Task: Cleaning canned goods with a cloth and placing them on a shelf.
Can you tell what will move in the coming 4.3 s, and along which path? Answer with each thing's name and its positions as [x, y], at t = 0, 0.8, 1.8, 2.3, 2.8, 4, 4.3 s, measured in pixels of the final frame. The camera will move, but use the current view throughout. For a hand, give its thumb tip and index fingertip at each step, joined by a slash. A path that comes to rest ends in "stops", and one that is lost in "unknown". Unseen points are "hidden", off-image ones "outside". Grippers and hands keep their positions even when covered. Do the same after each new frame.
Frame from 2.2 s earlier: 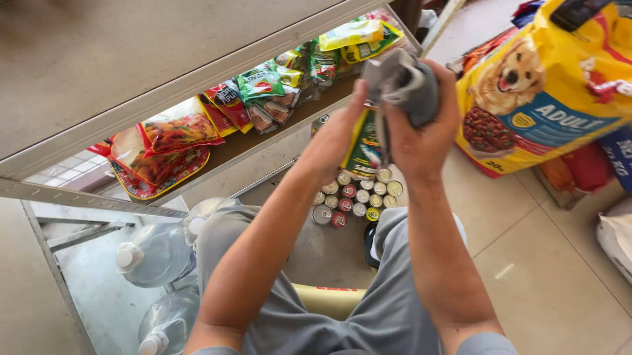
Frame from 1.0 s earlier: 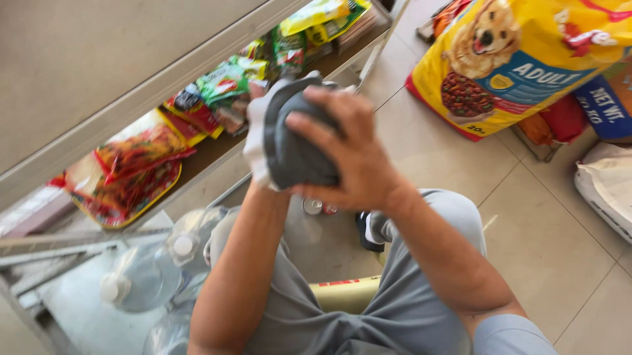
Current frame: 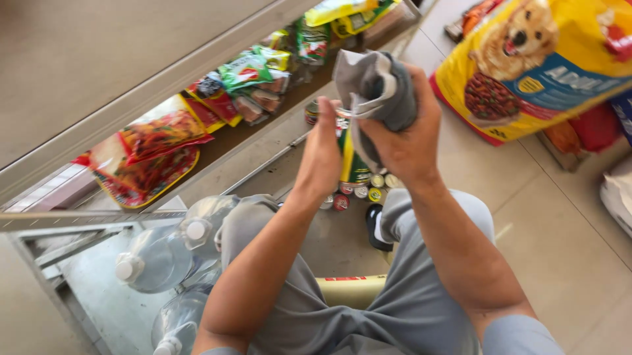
gray and white cleaning cloth: [375, 97] [370, 119] [371, 109] [385, 104] [403, 94] [380, 90] [357, 122]
green and yellow sardine can: [353, 153] [344, 166] [350, 162] [362, 158] [366, 155] [352, 143] [344, 173]
left hand: [322, 108]/[343, 106] [304, 101]/[373, 99] [330, 105]/[363, 98] [357, 136]/[354, 112] [356, 125]/[378, 113] [331, 117]/[347, 93] [341, 149]/[335, 118]
right hand: [359, 117]/[383, 71] [352, 156]/[388, 82] [360, 145]/[385, 75] [364, 132]/[396, 73] [380, 123]/[418, 68] [353, 141]/[392, 62] [352, 164]/[373, 78]

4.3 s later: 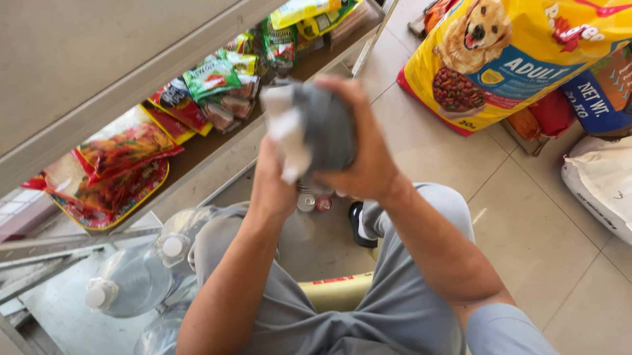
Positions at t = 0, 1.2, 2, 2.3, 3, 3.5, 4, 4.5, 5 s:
gray and white cleaning cloth: [311, 130] [274, 144] [286, 136] [338, 98] [290, 131] [316, 120] [322, 103] [337, 101] [364, 80]
green and yellow sardine can: [308, 181] hidden hidden [318, 156] [311, 165] [306, 172] [305, 152] [312, 160] [327, 154]
left hand: [302, 157]/[293, 126] [282, 120]/[283, 97] [290, 127]/[310, 114] [306, 128]/[322, 115] [282, 120]/[302, 112] [284, 126]/[308, 106] [274, 111]/[320, 117] [284, 115]/[322, 133] [304, 129]/[321, 125]
right hand: [312, 173]/[321, 85] [271, 207]/[290, 104] [287, 190]/[314, 89] [322, 116]/[350, 75] [281, 196]/[315, 86] [300, 170]/[328, 83] [314, 136]/[333, 76] [314, 127]/[336, 86] [355, 102]/[357, 78]

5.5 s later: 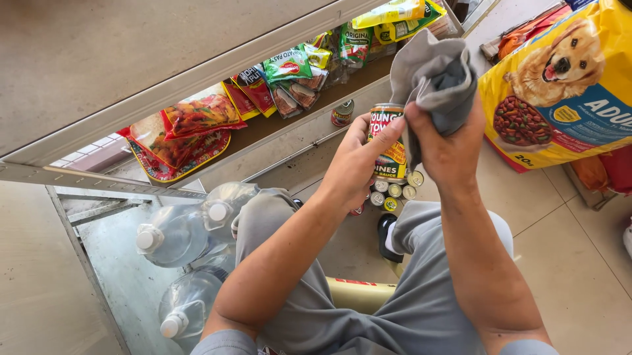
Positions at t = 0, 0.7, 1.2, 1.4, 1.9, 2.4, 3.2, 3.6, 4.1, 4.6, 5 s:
gray and white cleaning cloth: [434, 84] [487, 106] [373, 186] [396, 190] [389, 173] [383, 188] [409, 197] [422, 190] [437, 174] [449, 137] [392, 130]
green and yellow sardine can: [388, 142] [390, 137] [373, 132] [366, 129] hidden hidden [395, 130] [391, 124] [390, 125] [359, 122] [352, 135]
left hand: [394, 125]/[393, 117] [408, 159]/[390, 102] [396, 148]/[385, 108] [379, 141]/[373, 104] [384, 143]/[376, 107] [396, 138]/[385, 105] [409, 150]/[403, 105] [409, 159]/[400, 101] [407, 168]/[404, 107] [355, 105]/[375, 97] [347, 103]/[368, 100]
right hand: [411, 109]/[434, 83] [460, 136]/[467, 118] [367, 191]/[379, 138] [389, 179]/[400, 149] [384, 160]/[398, 121] [380, 177]/[386, 143] [396, 173]/[402, 150] [404, 157]/[411, 137] [406, 150]/[430, 120] [396, 170]/[454, 92] [381, 163]/[407, 97]

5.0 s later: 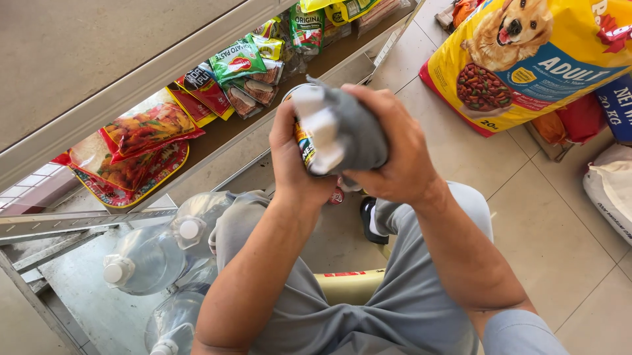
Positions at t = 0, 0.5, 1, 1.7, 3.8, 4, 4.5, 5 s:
gray and white cleaning cloth: [341, 128] [345, 123] [348, 115] [403, 75] hidden hidden hidden [486, 158]
green and yellow sardine can: [305, 136] [304, 129] [307, 112] outside hidden hidden hidden hidden
green and yellow sardine can: hidden hidden hidden [354, 147] [354, 147] [354, 147] [340, 146] [354, 140]
left hand: [293, 103]/[315, 96] [292, 95]/[309, 87] [299, 90]/[322, 86] outside [316, 181]/[309, 173] [329, 184]/[321, 169] [342, 159]/[341, 157] [351, 145]/[349, 129]
right hand: [336, 163]/[351, 92] [346, 155]/[357, 89] [342, 157]/[350, 80] [401, 79]/[406, 61] unknown

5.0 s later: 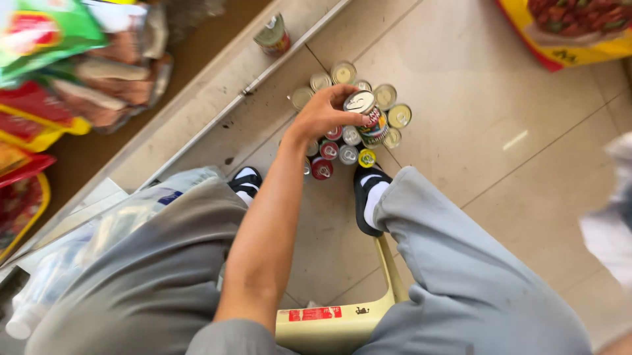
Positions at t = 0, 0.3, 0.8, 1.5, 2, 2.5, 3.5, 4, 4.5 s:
gray and white cleaning cloth: [610, 212] outside hidden hidden hidden hidden hidden hidden hidden
green and yellow sardine can: [366, 116] [516, 164] [598, 338] hidden hidden hidden hidden hidden hidden
left hand: [362, 122]/[362, 91] [519, 61]/[569, 82] unknown

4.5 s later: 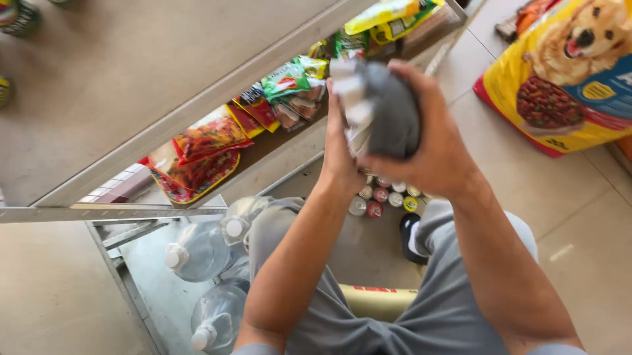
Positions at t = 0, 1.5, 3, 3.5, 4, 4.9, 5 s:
gray and white cleaning cloth: [375, 110] [401, 95] [384, 112] [388, 94] [419, 83] [395, 96] [357, 120]
green and yellow sardine can: hidden [385, 159] [382, 168] [380, 153] [392, 150] [366, 139] [369, 139]
left hand: [328, 88]/[382, 83] [331, 101]/[391, 85] [340, 90]/[407, 91] [363, 114]/[385, 101] [370, 113]/[393, 103] [355, 111]/[366, 92] [354, 116]/[364, 88]
right hand: [370, 161]/[400, 71] [383, 141]/[420, 68] [388, 146]/[415, 80] [382, 126]/[412, 71] [398, 128]/[444, 65] [370, 145]/[415, 74] [354, 167]/[400, 85]

